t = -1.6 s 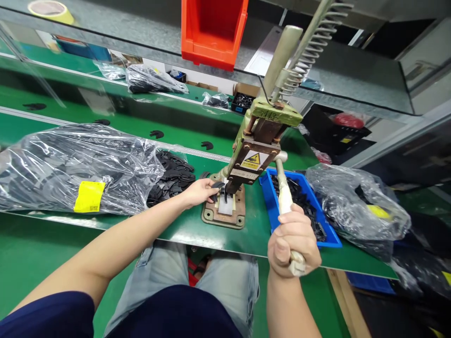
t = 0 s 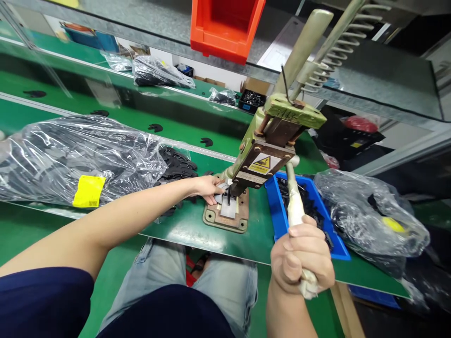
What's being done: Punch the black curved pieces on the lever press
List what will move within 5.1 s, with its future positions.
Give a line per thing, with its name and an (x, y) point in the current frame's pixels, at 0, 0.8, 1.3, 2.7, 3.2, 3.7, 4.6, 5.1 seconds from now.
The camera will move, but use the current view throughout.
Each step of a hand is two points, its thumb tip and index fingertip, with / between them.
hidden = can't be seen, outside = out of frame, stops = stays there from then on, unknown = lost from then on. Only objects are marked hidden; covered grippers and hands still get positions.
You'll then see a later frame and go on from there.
tape-wrapped press lever: (296, 210) (410, 183) stops
black curved piece: (229, 197) (224, 210) (227, 227) (245, 220) hidden hidden hidden hidden
black curved piece: (221, 188) (207, 209) (211, 229) (243, 218) hidden hidden hidden hidden
small black clip: hidden hidden hidden hidden hidden hidden (321, 223) (236, 240)
left hand: (228, 196)/(224, 192) (218, 208)/(204, 211) (229, 227)/(216, 229) (213, 226)/(207, 229) (207, 234)/(202, 238) (208, 236)/(202, 239) (212, 231)/(206, 233) (234, 249)/(241, 238)
right hand: (292, 253)/(288, 262) (239, 218)/(244, 206) (221, 230)/(220, 228) (259, 216)/(257, 219) (311, 148)/(319, 146) unknown

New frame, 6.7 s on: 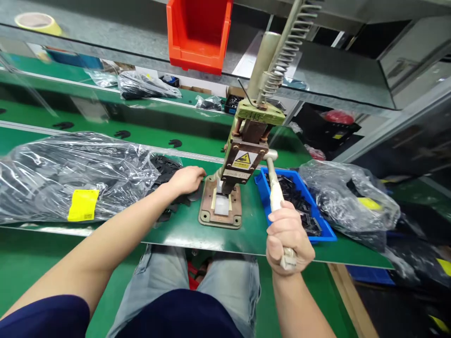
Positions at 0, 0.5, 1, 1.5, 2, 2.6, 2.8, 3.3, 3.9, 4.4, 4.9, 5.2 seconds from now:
black curved piece: hidden (201, 178) (212, 187) (218, 195) stops
black curved piece: hidden hidden hidden hidden hidden (194, 196) (194, 195) (198, 185) (213, 191) stops
left hand: (202, 179)/(205, 178) (203, 182)/(201, 176) (217, 184)/(210, 185) (225, 192)/(219, 191) (225, 195)/(219, 192) (196, 188)/(193, 188) (190, 195)/(192, 187) (202, 186)/(194, 189) (217, 189)/(212, 193) (218, 194)/(213, 195) stops

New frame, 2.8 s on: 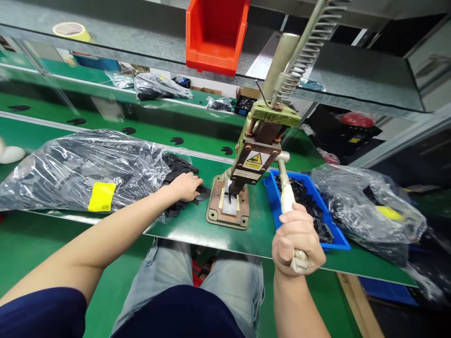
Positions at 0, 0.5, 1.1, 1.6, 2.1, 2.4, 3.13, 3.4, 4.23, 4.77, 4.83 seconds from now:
tape-wrapped press lever: (288, 200) (288, 200) (287, 199) (287, 199) (287, 199) (287, 200) (355, 155) (362, 162) stops
small black clip: hidden hidden hidden hidden hidden hidden hidden (226, 201) (238, 227) stops
black curved piece: (230, 195) (230, 195) (230, 195) (230, 195) (230, 195) (230, 195) (227, 195) (220, 201) (232, 227) stops
black curved piece: (203, 194) (207, 185) (222, 191) (222, 193) (223, 190) (221, 192) (219, 193) (211, 200) (223, 214) (220, 220) (220, 221)
left hand: (198, 194)/(201, 187) (211, 186)/(203, 188) (226, 189)/(220, 193) (226, 194)/(221, 195) (227, 193)/(220, 193) (228, 194)/(220, 193) (229, 192)/(221, 194) (220, 198)/(209, 201) (231, 221)/(220, 223) (230, 217)/(219, 220) (228, 216)/(218, 215)
right hand: (281, 235)/(281, 244) (281, 235)/(281, 244) (281, 237)/(281, 244) (281, 237)/(281, 244) (282, 237)/(282, 245) (283, 238)/(282, 244) (358, 172)/(388, 131) (250, 207)/(253, 198) (228, 225)/(227, 222) (232, 229)/(230, 223) (232, 230)/(230, 224)

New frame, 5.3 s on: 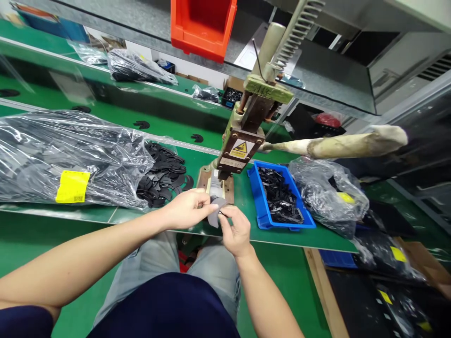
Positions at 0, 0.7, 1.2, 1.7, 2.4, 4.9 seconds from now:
small black clip: (224, 214) (241, 205) hidden hidden hidden hidden
black curved piece: (218, 211) (232, 206) hidden hidden hidden hidden
black curved piece: (213, 212) (227, 204) hidden hidden hidden hidden
small black clip: hidden hidden hidden hidden (276, 187) (217, 182)
left hand: (217, 206)/(203, 209) (204, 201)/(199, 206) (196, 215)/(192, 219) (196, 216)/(192, 220) (196, 217)/(191, 220) (213, 184)/(216, 186)
right hand: (221, 217)/(219, 213) (243, 203)/(240, 202) (285, 141)/(289, 142) (271, 181)/(274, 179) (273, 188)/(277, 187) unknown

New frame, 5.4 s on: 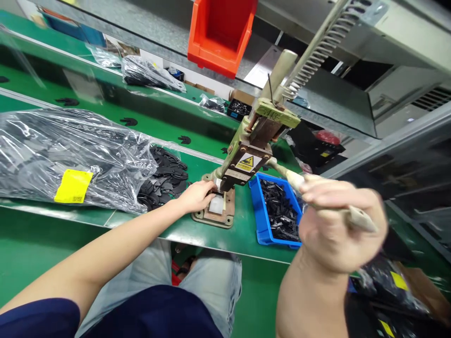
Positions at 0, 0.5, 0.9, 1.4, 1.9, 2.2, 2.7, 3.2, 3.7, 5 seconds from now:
tape-wrapped press lever: (309, 190) (272, 201) (273, 202) (273, 204) (273, 204) (273, 203) stops
black curved piece: hidden hidden (189, 188) (195, 186) (207, 187) (214, 189) (214, 191) stops
black curved piece: hidden hidden hidden hidden hidden hidden hidden hidden (183, 171) (209, 189)
left hand: (214, 195)/(216, 191) (208, 187)/(211, 183) (180, 184)/(179, 180) (192, 189)/(194, 187) (211, 185)/(203, 187) (218, 189)/(210, 191) (221, 193)/(217, 191) (183, 177)/(183, 172) (182, 178)/(182, 174) (214, 188)/(206, 190)
right hand: (331, 206)/(329, 202) (265, 237)/(264, 245) (261, 230)/(265, 229) (263, 229)/(263, 231) (264, 230)/(263, 234) (264, 230)/(264, 238) (265, 231)/(264, 237) (259, 224)/(264, 221) (262, 222)/(263, 224) (263, 220)/(264, 225)

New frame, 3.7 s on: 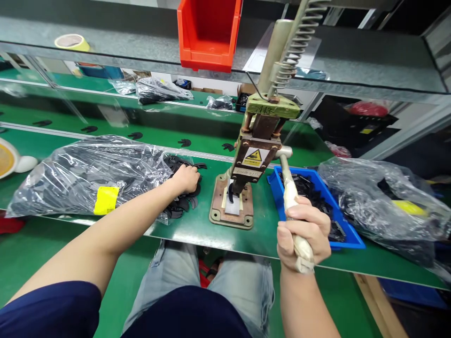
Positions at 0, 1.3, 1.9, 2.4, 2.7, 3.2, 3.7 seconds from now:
tape-wrapped press lever: (291, 197) (289, 197) (288, 196) (303, 195) (315, 193) (364, 149) (364, 149)
small black clip: hidden hidden hidden hidden hidden (231, 214) (236, 229)
black curved piece: (230, 193) (230, 193) (230, 193) (230, 193) (231, 193) (222, 213) (226, 227)
black curved piece: (197, 177) (223, 191) (222, 190) (224, 190) (224, 191) (212, 210) (215, 224)
left hand: (197, 183)/(197, 179) (227, 189)/(220, 192) (230, 189)/(221, 190) (231, 191)/(222, 191) (232, 191)/(223, 192) (222, 206)/(210, 210) (231, 220)/(217, 220)

